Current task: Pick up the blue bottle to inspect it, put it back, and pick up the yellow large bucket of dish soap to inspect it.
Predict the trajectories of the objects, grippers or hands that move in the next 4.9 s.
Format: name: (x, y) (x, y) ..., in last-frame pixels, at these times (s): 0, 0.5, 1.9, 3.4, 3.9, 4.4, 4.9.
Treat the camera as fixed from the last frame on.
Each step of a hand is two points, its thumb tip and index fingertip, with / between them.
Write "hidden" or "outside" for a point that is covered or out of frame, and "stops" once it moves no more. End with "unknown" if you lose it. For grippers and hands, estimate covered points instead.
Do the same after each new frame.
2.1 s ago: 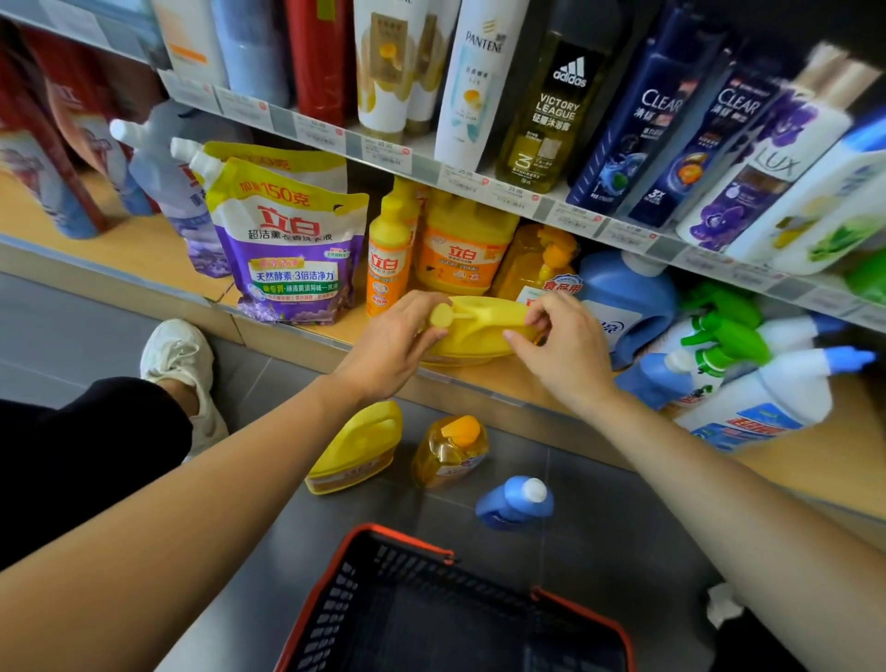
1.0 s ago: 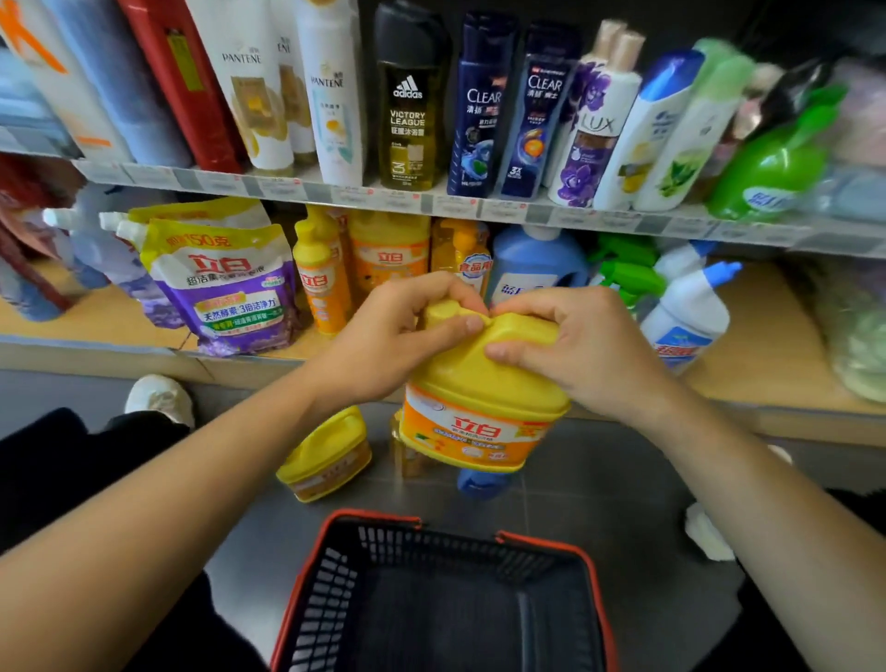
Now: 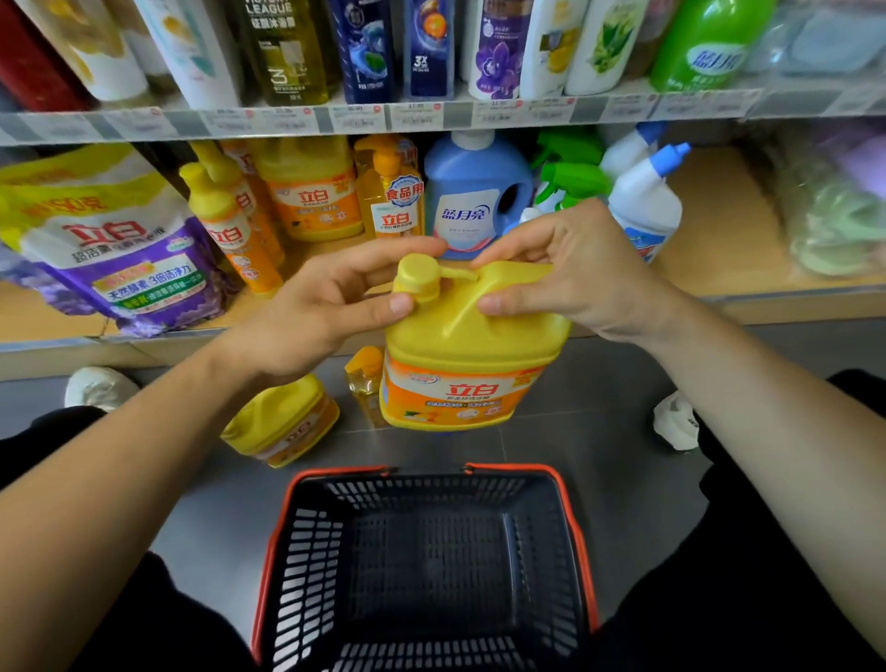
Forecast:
large yellow dish soap jug: (468, 346) (449, 328) (452, 271) (412, 310) (412, 315) (407, 298) (406, 288)
left hand: (412, 304)/(436, 250) (396, 275)/(369, 215) (385, 333)/(396, 308) (423, 340)/(407, 238) (418, 334)/(423, 276) (389, 315)/(401, 265) (332, 274)/(331, 231)
right hand: (481, 305)/(472, 261) (446, 287)/(456, 246) (513, 211)/(517, 189) (427, 359)/(422, 260) (420, 362)/(418, 261) (416, 338)/(421, 243) (430, 321)/(445, 233)

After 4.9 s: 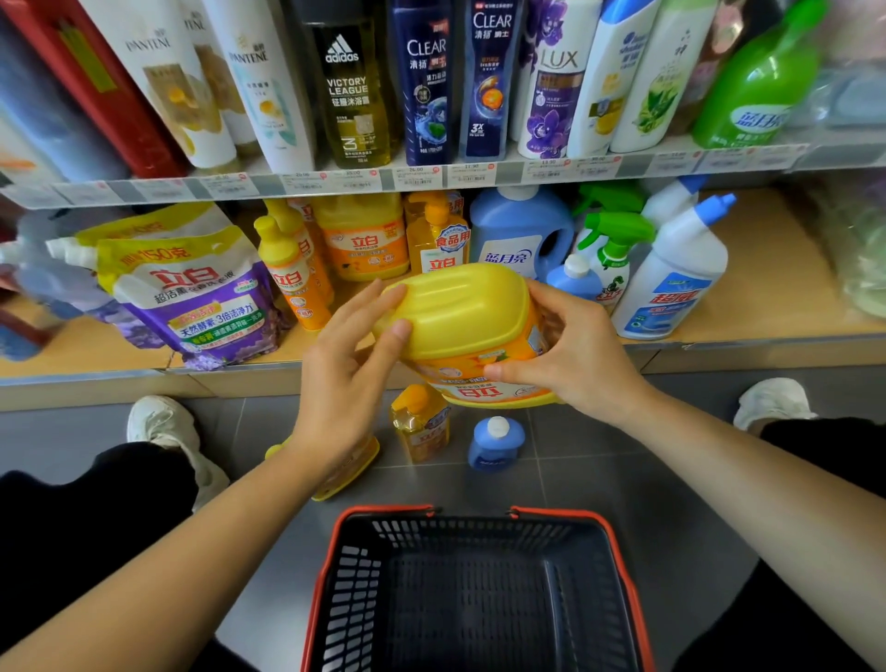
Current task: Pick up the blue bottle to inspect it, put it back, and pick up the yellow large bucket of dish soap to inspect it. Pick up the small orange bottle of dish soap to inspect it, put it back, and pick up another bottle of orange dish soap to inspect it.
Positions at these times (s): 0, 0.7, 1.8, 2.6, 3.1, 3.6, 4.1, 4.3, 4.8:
large yellow dish soap jug: (468, 337) (460, 337) (446, 316) (367, 462) (381, 485) (389, 487) stops
left hand: (401, 324)/(400, 284) (420, 335)/(418, 287) (404, 399)/(401, 396) (379, 450)/(348, 442) (401, 462)/(390, 460) (328, 431)/(331, 411) (325, 412)/(314, 414) (322, 411)/(313, 412) (331, 412)/(320, 410)
right hand: (488, 368)/(502, 283) (485, 387)/(487, 289) (484, 311)/(494, 256) (475, 532)/(473, 521) (460, 534)/(459, 533) (440, 516)/(439, 506) (308, 339)/(321, 298) (283, 292)/(308, 244) (289, 294)/(292, 253)

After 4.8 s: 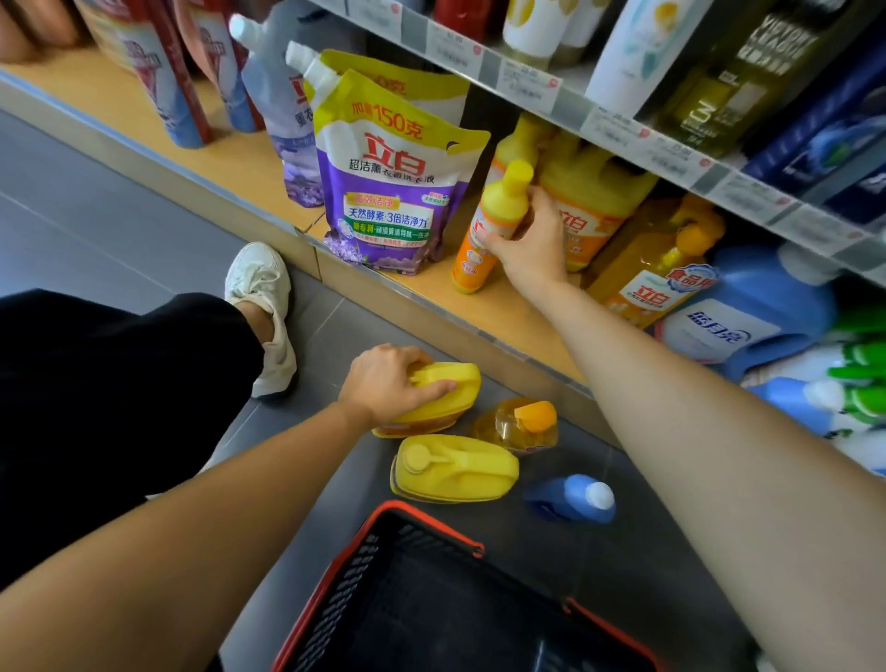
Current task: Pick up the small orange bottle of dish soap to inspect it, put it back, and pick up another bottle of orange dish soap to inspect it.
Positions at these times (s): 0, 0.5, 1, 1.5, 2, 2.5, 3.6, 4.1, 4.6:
slim orange dish soap bottle: (491, 227) (588, 308) (649, 457) (652, 488) (686, 507) (656, 515) (653, 502) (652, 502) (660, 503)
left hand: (451, 380)/(428, 364) (474, 386)/(465, 354) (630, 567)/(610, 449) (609, 537)/(608, 445) (653, 588)/(646, 474) (634, 596)/(631, 486) (651, 599)/(623, 472) (646, 597)/(625, 473) (626, 577)/(651, 485)
right hand: (480, 235)/(509, 194) (574, 313)/(625, 252) (704, 513)/(736, 413) (802, 534)/(808, 502) (829, 513)/(835, 490) (793, 516)/(795, 509) (794, 488)/(778, 454) (792, 489)/(778, 457) (824, 478)/(807, 473)

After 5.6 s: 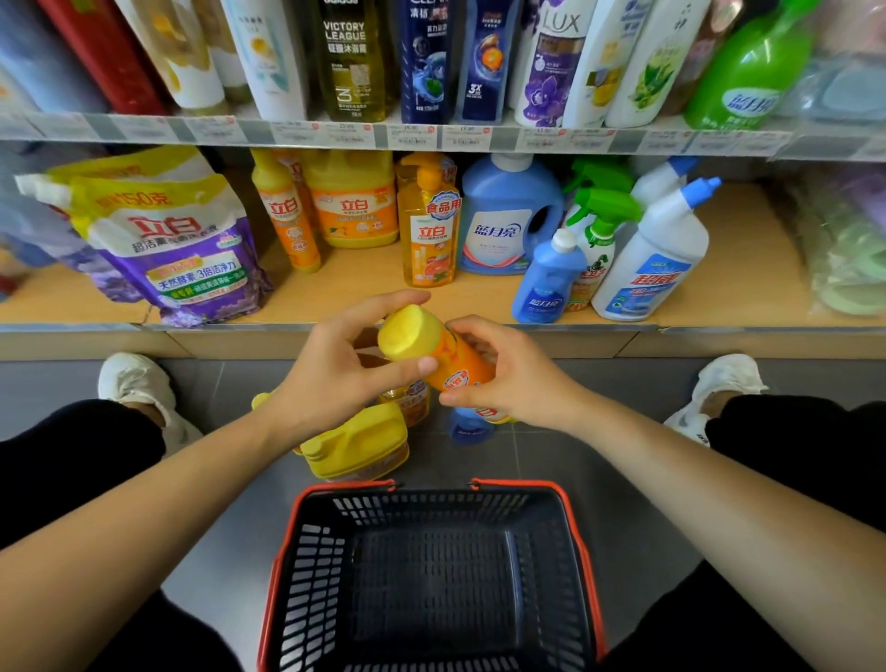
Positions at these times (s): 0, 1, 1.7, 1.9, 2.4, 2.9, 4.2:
slim orange dish soap bottle: (446, 360) (438, 377) (458, 354) (466, 351) (456, 328) (437, 311) (453, 380)
left hand: (429, 361)/(428, 296) (407, 330)/(416, 303) (409, 391)/(421, 358) (447, 450)/(453, 408) (402, 380)/(392, 361) (432, 314)/(417, 279) (447, 237)/(409, 182)
right hand: (439, 396)/(440, 336) (432, 404)/(425, 343) (451, 361)/(455, 318) (463, 348)/(497, 253) (498, 316)/(530, 284) (476, 424)/(475, 386) (480, 411)/(476, 393)

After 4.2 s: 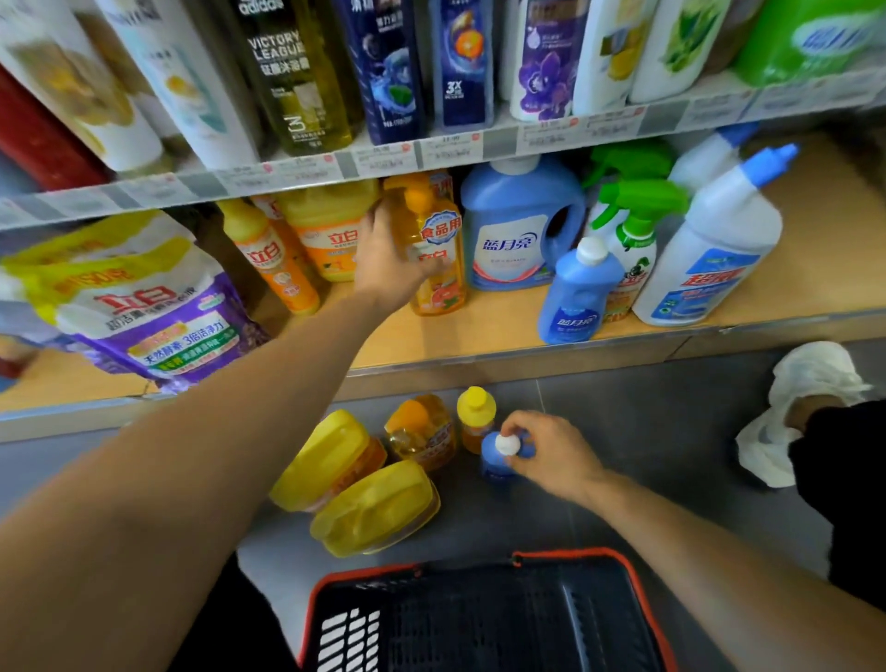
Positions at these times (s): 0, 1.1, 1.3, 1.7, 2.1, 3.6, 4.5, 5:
clear orange dish soap pump bottle: (432, 252) (462, 351) (464, 381) (462, 370) (492, 398) (487, 431) (497, 426) (499, 472)
left hand: (448, 263)/(397, 204) (446, 380)/(421, 293) (390, 356)/(375, 286) (416, 381)/(414, 342) (424, 385)/(435, 328) (359, 293)/(376, 264) (399, 335)/(417, 319) (447, 453)/(437, 431)
right hand: (512, 461)/(505, 440) (458, 413)/(473, 301) (468, 439)/(479, 311) (493, 424)/(491, 314) (510, 449)/(493, 329) (494, 447)/(471, 382) (498, 471)/(489, 360) (506, 526)/(494, 425)

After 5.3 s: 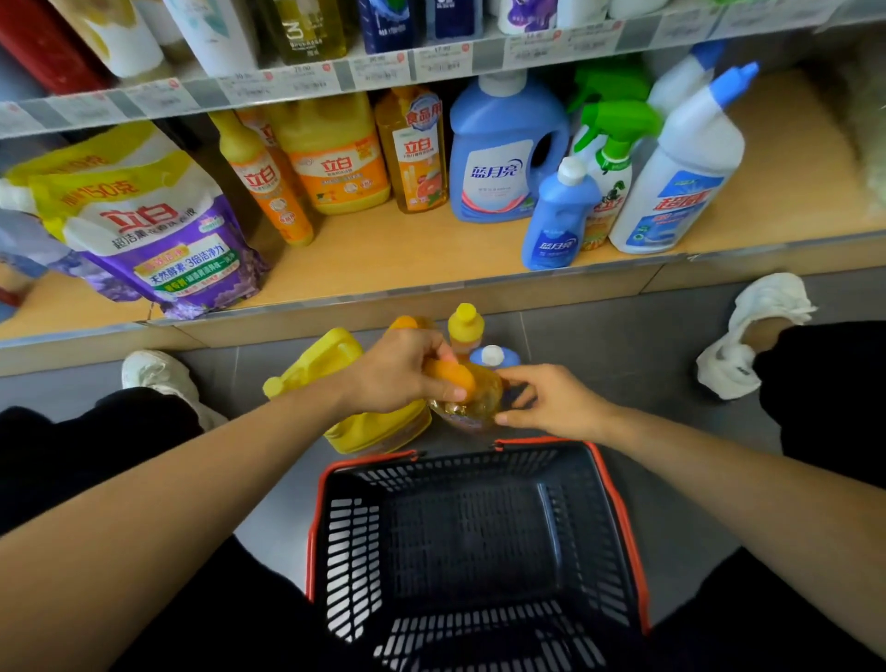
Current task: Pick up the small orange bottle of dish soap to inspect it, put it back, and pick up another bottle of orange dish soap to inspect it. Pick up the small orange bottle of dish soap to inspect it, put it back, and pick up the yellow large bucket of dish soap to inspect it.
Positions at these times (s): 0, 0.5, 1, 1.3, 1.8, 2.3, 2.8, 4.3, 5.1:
clear orange dish soap pump bottle: (465, 391) (454, 413) stops
slim orange dish soap bottle: (263, 179) (263, 179) (263, 179) (263, 179) (256, 179) (305, 212) (387, 313) (435, 316) (437, 304)
left hand: (463, 397)/(447, 373) (448, 408)/(446, 385) (350, 346)/(336, 326) (339, 335)/(327, 322) (329, 325)/(319, 316) (327, 302)/(290, 281) (392, 376)/(390, 317) (437, 382)/(405, 312) (434, 367)/(420, 301)
right hand: (495, 423)/(479, 378) (481, 439)/(473, 393) (409, 324)/(408, 294) (309, 256)/(321, 220) (239, 195)/(259, 167) (297, 242)/(304, 200) (387, 329)/(392, 292) (483, 271)/(484, 244) (497, 240)/(483, 213)

